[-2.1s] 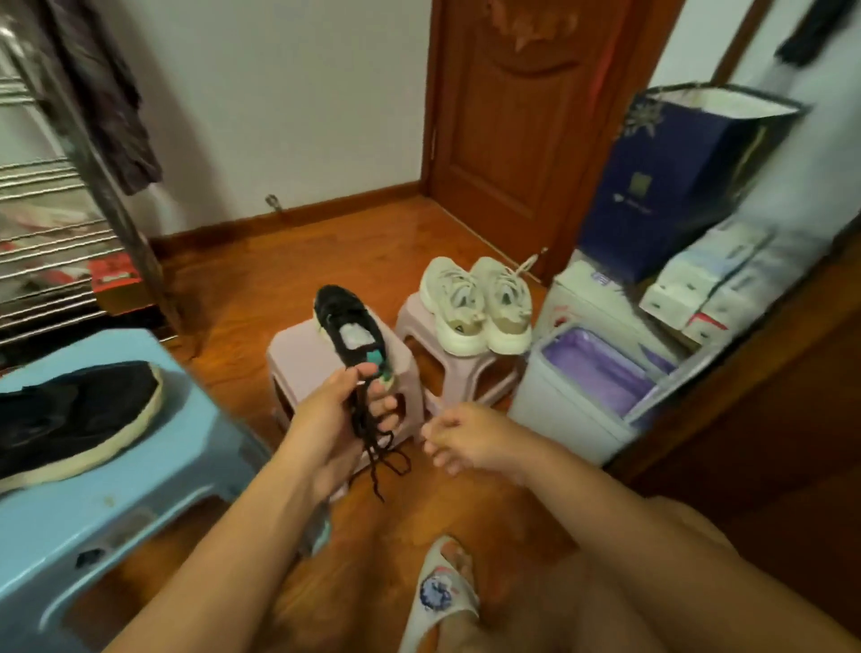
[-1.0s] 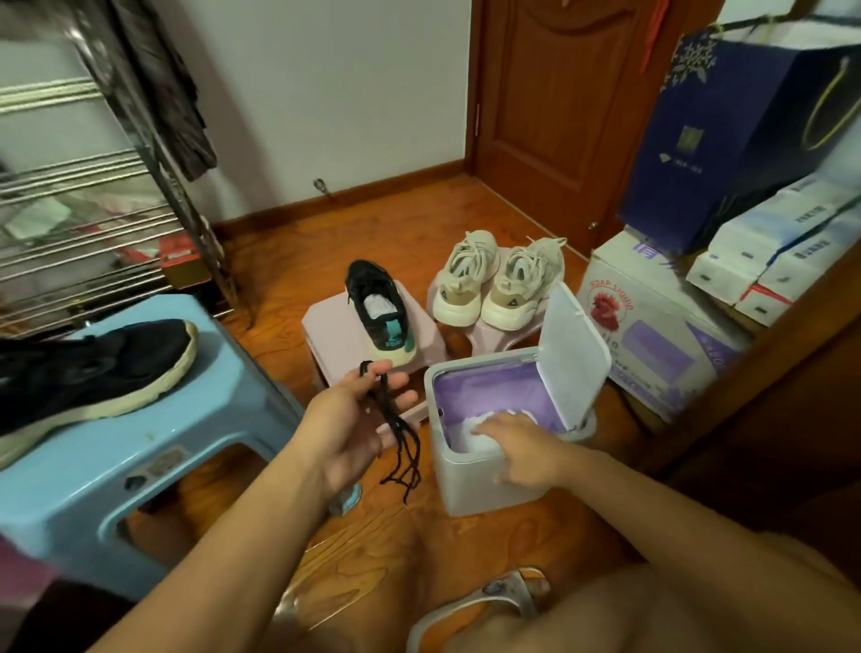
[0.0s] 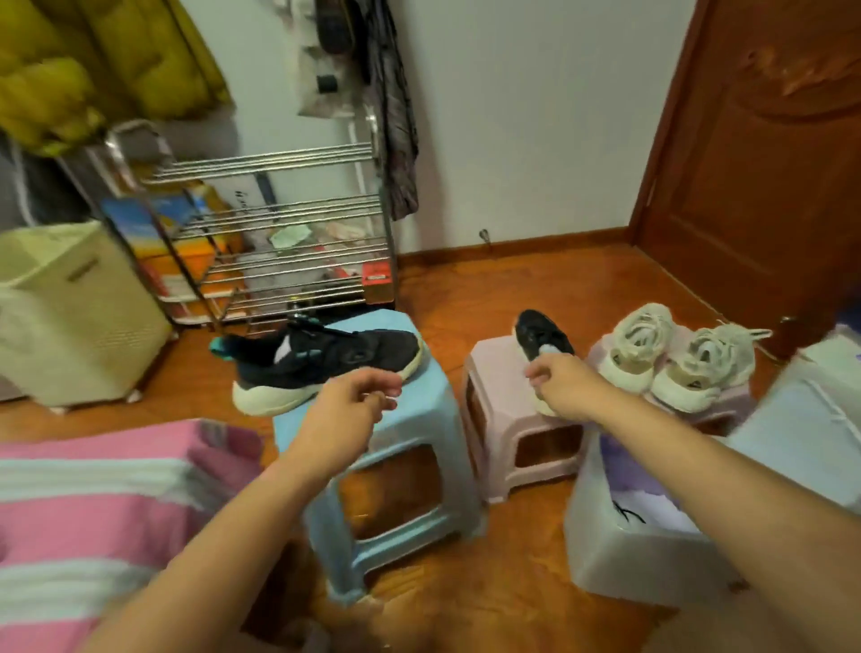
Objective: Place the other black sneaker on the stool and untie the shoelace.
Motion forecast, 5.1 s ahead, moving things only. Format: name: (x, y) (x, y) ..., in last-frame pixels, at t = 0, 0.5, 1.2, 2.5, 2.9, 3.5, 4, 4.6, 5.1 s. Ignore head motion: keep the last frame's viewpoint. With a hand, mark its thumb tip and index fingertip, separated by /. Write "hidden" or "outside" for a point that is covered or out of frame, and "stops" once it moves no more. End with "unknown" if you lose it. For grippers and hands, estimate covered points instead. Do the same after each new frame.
black sneaker with teal accents: (320, 364) (319, 363) (454, 321) (357, 358) (340, 360) (350, 362) (337, 367) (329, 371) (320, 383)
black shoelace: (316, 334) (304, 334) hidden (354, 335) (340, 337) (336, 324) (326, 346) (323, 358) (315, 363)
left hand: (373, 400)/(402, 389) (252, 395)/(259, 351) (466, 345)/(456, 338) (316, 396)/(312, 377) (311, 366)/(302, 376) (319, 335)/(310, 325) (300, 346)/(299, 337) (285, 347)/(288, 342) (276, 350)/(284, 344)
right hand: (539, 381)/(520, 373) (380, 356)/(375, 326) (531, 385)/(546, 364) (405, 307)/(385, 293) (344, 308)/(354, 316) (350, 290)/(348, 313) (335, 326)/(331, 334) (329, 341)/(322, 336) (388, 317)/(376, 295)

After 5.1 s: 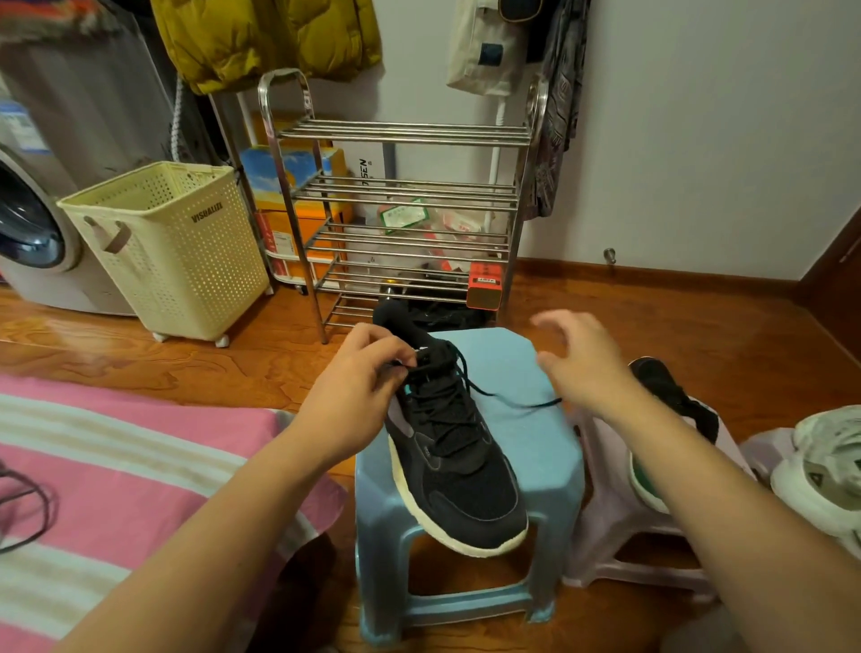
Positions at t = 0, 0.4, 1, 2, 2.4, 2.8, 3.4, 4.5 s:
black shoelace: (444, 397) (435, 392) (438, 399) (464, 384) (452, 400) (436, 406) (452, 389) (440, 405)
left hand: (402, 370)/(416, 366) (359, 375)/(363, 366) (340, 370)/(366, 361) (379, 372)/(380, 382) (381, 371)/(385, 379) (380, 372)/(384, 378) (380, 374)/(384, 384) (388, 379)/(386, 385)
right hand: (541, 357)/(530, 323) (456, 354)/(459, 351) (481, 350)/(459, 349) (524, 337)/(549, 375) (499, 332)/(498, 312) (425, 381)/(426, 373) (511, 328)/(504, 320) (404, 415)/(438, 408)

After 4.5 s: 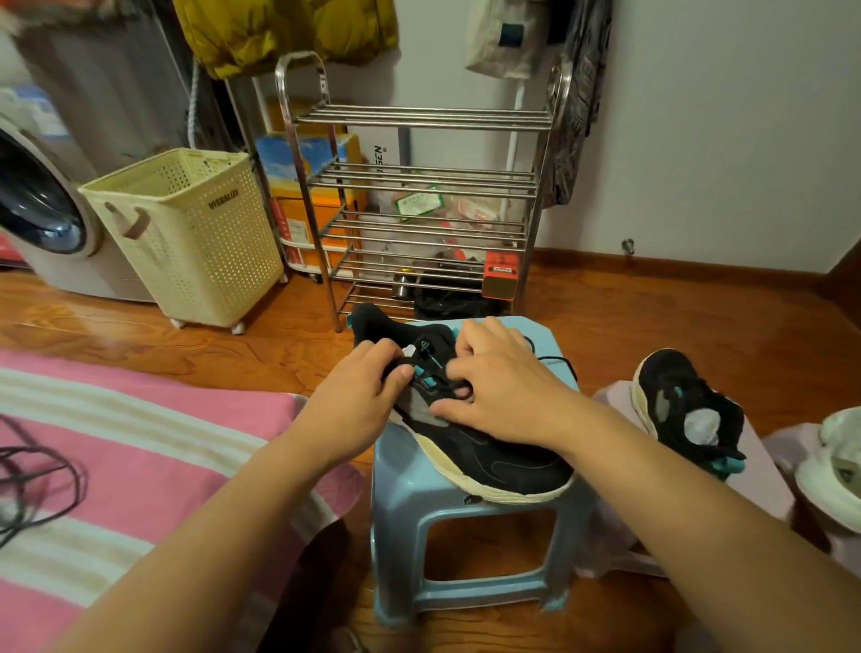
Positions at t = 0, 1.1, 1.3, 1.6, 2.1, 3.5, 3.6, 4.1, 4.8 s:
black shoelace: (460, 390) (477, 394) (515, 394) (470, 398) (475, 396) (468, 389) (467, 389) (504, 388) (485, 391)
right hand: (426, 399)/(459, 394) (490, 375)/(506, 401) (610, 367)/(618, 384) (475, 377)/(448, 361) (474, 377)/(460, 379) (453, 388)/(465, 389) (454, 383)/(467, 388) (523, 317)/(509, 342) (470, 359)/(481, 373)

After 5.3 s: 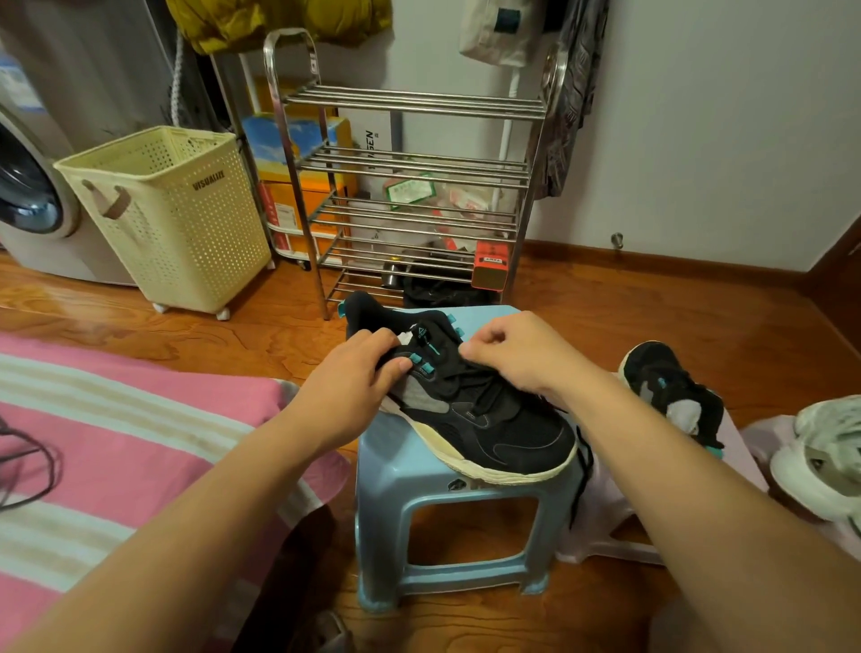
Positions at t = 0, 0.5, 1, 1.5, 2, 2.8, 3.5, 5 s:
black sneaker with teal accents: (460, 397) (459, 399) (460, 398) (458, 401) (459, 402) (451, 401) (444, 363) (379, 332)
black shoelace: (475, 380) (486, 378) (500, 383) (493, 385) (496, 383) (567, 417) hidden (431, 385)
left hand: (406, 355)/(400, 360) (406, 355)/(402, 360) (402, 364)/(403, 364) (399, 364)/(402, 365) (401, 363)/(403, 364) (404, 364)/(404, 364) (412, 335)/(398, 339) (325, 313)/(314, 325)
right hand: (460, 345)/(467, 356) (494, 353)/(509, 349) (560, 343)/(556, 354) (549, 306)/(538, 314) (578, 340)/(581, 321) (431, 398)/(446, 390) (437, 377)/(446, 383) (520, 469)/(472, 476)

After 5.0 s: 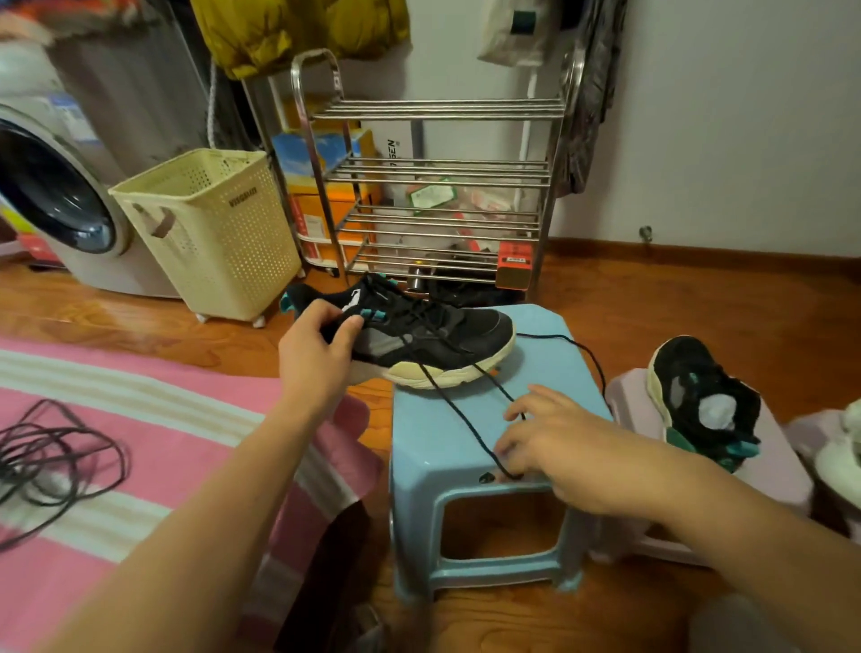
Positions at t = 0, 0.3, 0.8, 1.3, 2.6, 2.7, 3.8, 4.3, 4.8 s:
black sneaker with teal accents: (406, 334) (480, 357) (496, 382) (493, 382) (495, 381) (497, 381) (492, 387) stops
black shoelace: (457, 384) (498, 392) (507, 415) (503, 395) (505, 383) (503, 386) (511, 380) (514, 395) (514, 381)
left hand: (356, 318)/(346, 330) (455, 354)/(442, 365) (443, 380)/(439, 368) (447, 369)/(442, 358) (447, 367)/(444, 359) (449, 367)/(444, 360) (439, 379)/(437, 373) stops
right hand: (546, 463)/(499, 470) (470, 371)/(501, 370) (535, 327)/(521, 330) (517, 327)/(528, 352) (555, 353)/(563, 366) (531, 334)/(525, 334) (542, 328)/(546, 339) (506, 354)/(498, 341) (521, 341)/(512, 349)

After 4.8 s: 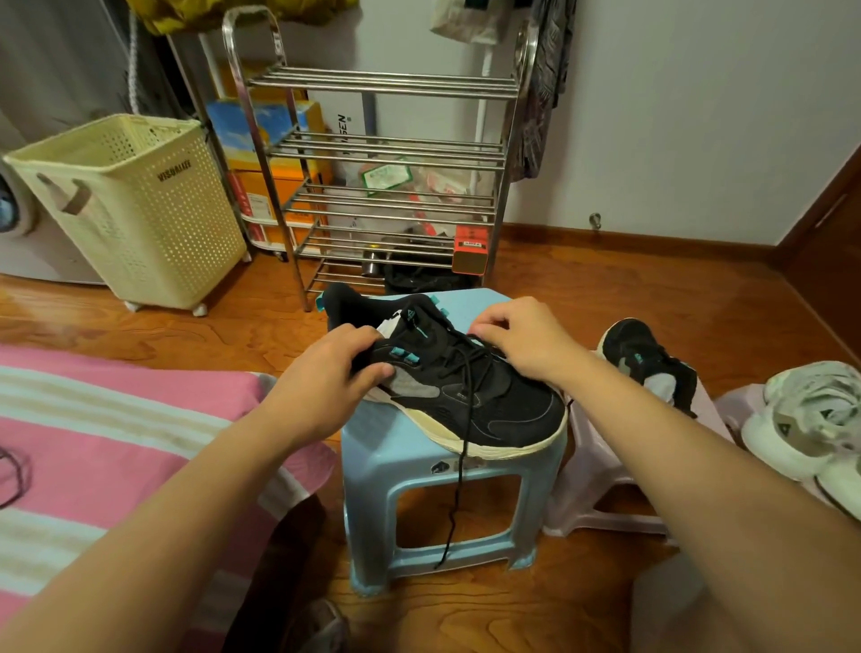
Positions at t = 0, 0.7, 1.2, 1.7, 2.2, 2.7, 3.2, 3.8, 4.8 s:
black sneaker with teal accents: (445, 376) (436, 375) (438, 376) (442, 368) (442, 366) (439, 367) (439, 367) (352, 312) (298, 297)
black shoelace: (468, 366) (463, 401) (519, 494) (476, 345) (516, 339) (470, 360) (484, 358) (530, 349) (607, 358)
left hand: (391, 363)/(387, 356) (394, 359)/(391, 351) (393, 359)/(389, 353) (397, 358)/(389, 355) (396, 357)/(388, 357) (399, 356)/(391, 354) (397, 353)/(388, 353) (315, 312)/(303, 309) (259, 299)/(248, 299)
right hand: (475, 324)/(466, 333) (435, 383)/(445, 369) (438, 391)/(452, 356) (554, 314)/(542, 308) (651, 307)/(646, 316) (456, 370)/(462, 365) (488, 347)/(507, 374) (614, 374)/(628, 383) (623, 341)/(628, 360)

